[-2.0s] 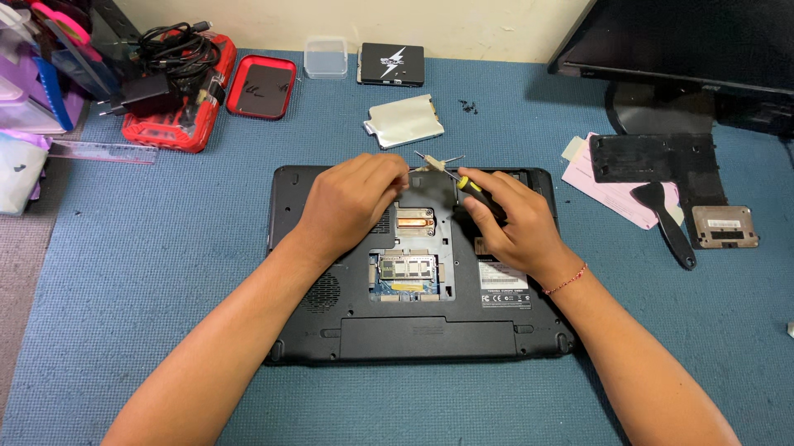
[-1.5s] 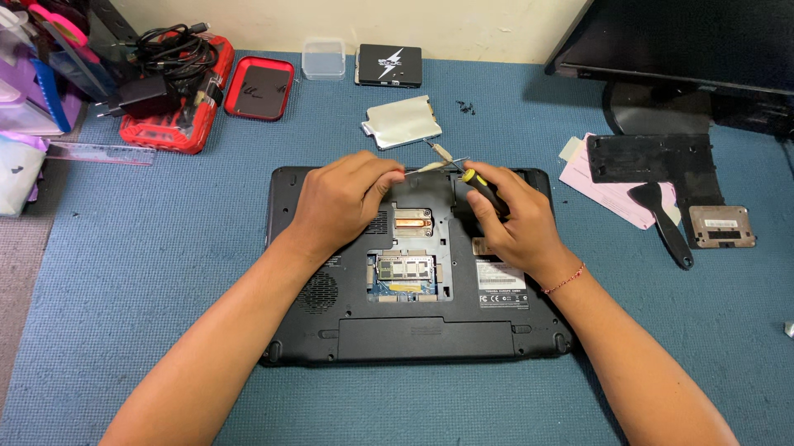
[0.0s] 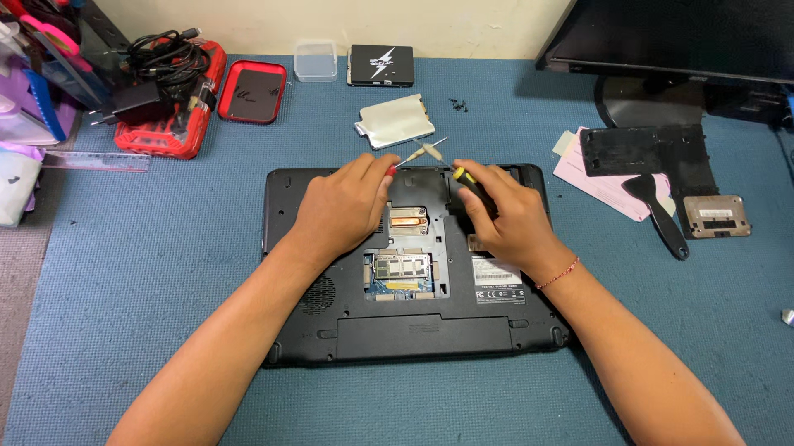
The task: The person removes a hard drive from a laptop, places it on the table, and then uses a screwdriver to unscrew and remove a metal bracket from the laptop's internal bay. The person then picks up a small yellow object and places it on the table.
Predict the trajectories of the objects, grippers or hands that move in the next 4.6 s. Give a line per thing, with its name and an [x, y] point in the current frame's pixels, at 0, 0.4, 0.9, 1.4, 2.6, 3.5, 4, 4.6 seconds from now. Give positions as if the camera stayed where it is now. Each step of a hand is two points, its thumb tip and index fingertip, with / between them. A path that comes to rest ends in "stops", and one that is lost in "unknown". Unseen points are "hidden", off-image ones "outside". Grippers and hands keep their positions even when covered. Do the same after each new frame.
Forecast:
yellow and black screwdriver with taped shaft: [463, 176] [465, 174] [461, 175] [477, 169] [462, 174] stops
right hand: [462, 189]/[455, 165] [462, 186]/[457, 159] [471, 186]/[456, 162] [492, 181]/[472, 152] [470, 185]/[457, 159] stops

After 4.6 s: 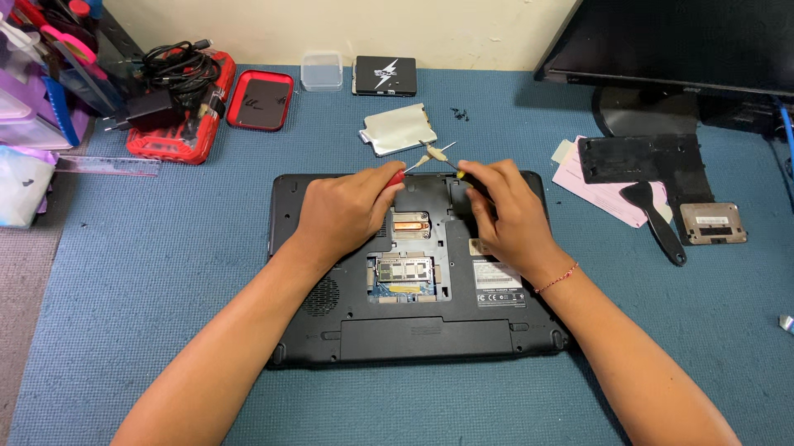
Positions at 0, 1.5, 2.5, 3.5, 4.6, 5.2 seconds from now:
red-handled screwdriver with taped shaft: [398, 177] [399, 175] [395, 172] [395, 169] [391, 159] [398, 169]
left hand: [398, 185]/[400, 167] [391, 176]/[399, 169] [397, 179]/[394, 169] [397, 180]/[394, 164] [386, 169]/[389, 151] [394, 177]/[399, 160]
right hand: [471, 189]/[462, 166] [466, 191]/[465, 184] [476, 185]/[468, 184] stops

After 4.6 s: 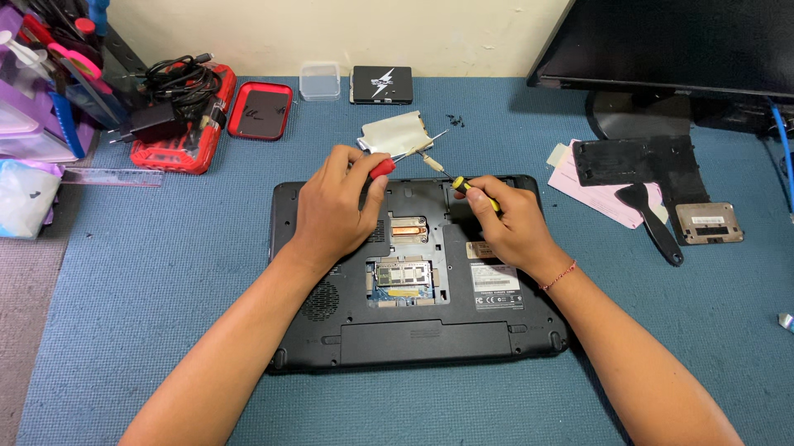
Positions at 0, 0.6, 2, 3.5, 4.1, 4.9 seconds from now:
red-handled screwdriver with taped shaft: [387, 166] [394, 175] stops
left hand: [382, 176]/[385, 158] [390, 183]/[394, 166] [384, 180]/[396, 170] [380, 177]/[395, 169] [382, 178]/[394, 169] [395, 185]/[398, 171]
right hand: [473, 186]/[461, 197] [474, 186]/[462, 194] [461, 197]/[459, 190] [461, 192]/[463, 183] [461, 193]/[463, 183] [476, 186]/[465, 189]

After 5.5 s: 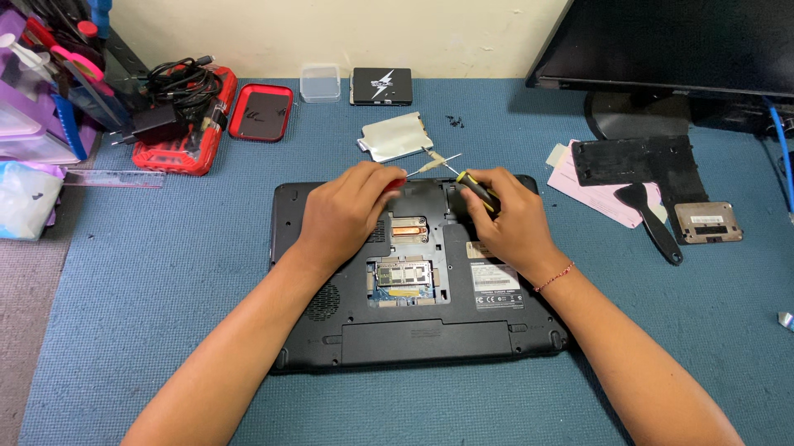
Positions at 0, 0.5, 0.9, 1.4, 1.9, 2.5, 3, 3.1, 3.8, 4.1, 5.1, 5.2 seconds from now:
right hand: [466, 190]/[469, 176] [469, 189]/[469, 176] [467, 188]/[466, 176] [470, 183]/[464, 179] [480, 181]/[470, 194] [486, 178]/[468, 195] [482, 179]/[467, 198] [483, 180]/[469, 198] [492, 176]/[474, 197] [490, 179]/[470, 202] [463, 193]/[471, 206] [463, 193]/[473, 208]

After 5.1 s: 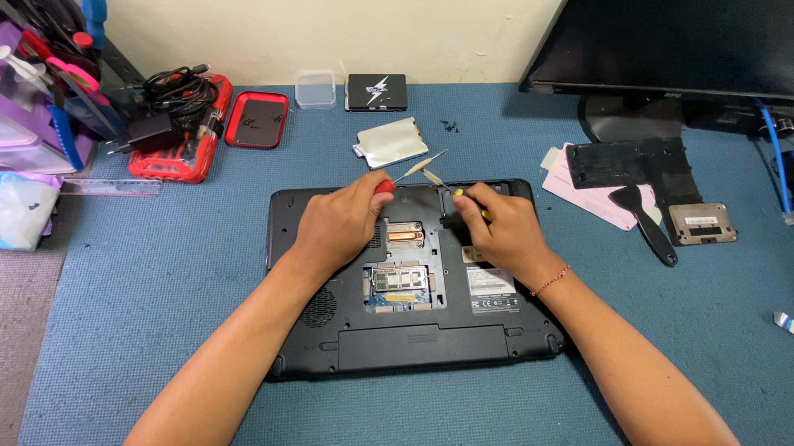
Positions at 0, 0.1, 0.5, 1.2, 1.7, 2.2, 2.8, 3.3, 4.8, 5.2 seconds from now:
red-handled screwdriver with taped shaft: [387, 187] [387, 189] [382, 186] [394, 196] [391, 201] [385, 194] [389, 196] [365, 224] [374, 225] [371, 216]
yellow and black screwdriver with taped shaft: [459, 196] [459, 196] [456, 196] [457, 199] [458, 199] [455, 202] [447, 210] [439, 217] stops
left hand: [391, 197]/[385, 181] [391, 198]/[387, 182] [385, 192]/[382, 184] [391, 205]/[421, 173] [384, 216]/[428, 183] [379, 204]/[417, 176] [392, 194]/[405, 180] [395, 204]/[398, 211] [405, 213]/[392, 223] [399, 207]/[386, 213]
right hand: [458, 198]/[467, 210] [458, 198]/[468, 212] [452, 199]/[466, 210] [453, 203]/[466, 212] [454, 204]/[467, 212] [452, 206]/[466, 218] [443, 214]/[460, 221] [437, 223]/[450, 230] stops

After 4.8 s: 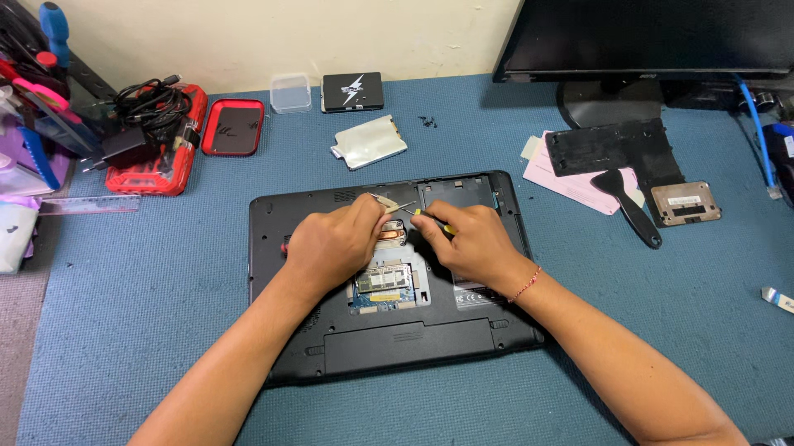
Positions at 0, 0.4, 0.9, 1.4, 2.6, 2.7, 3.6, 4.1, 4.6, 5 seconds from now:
left hand: [382, 213]/[370, 223] [377, 207]/[365, 214] [379, 209]/[367, 216] [379, 209]/[366, 215] [373, 209]/[376, 205] [371, 210]/[374, 207] [378, 218]/[387, 212] [365, 222]/[375, 216] [377, 215]/[378, 213] [385, 211]/[380, 202]
right hand: [418, 219]/[431, 227] [416, 224]/[429, 229] [417, 222]/[431, 230] [417, 221]/[429, 231] [416, 223]/[427, 234] [414, 225]/[428, 234] [413, 229]/[427, 235] [411, 234]/[424, 237] [412, 233]/[424, 234] [413, 228]/[425, 230]

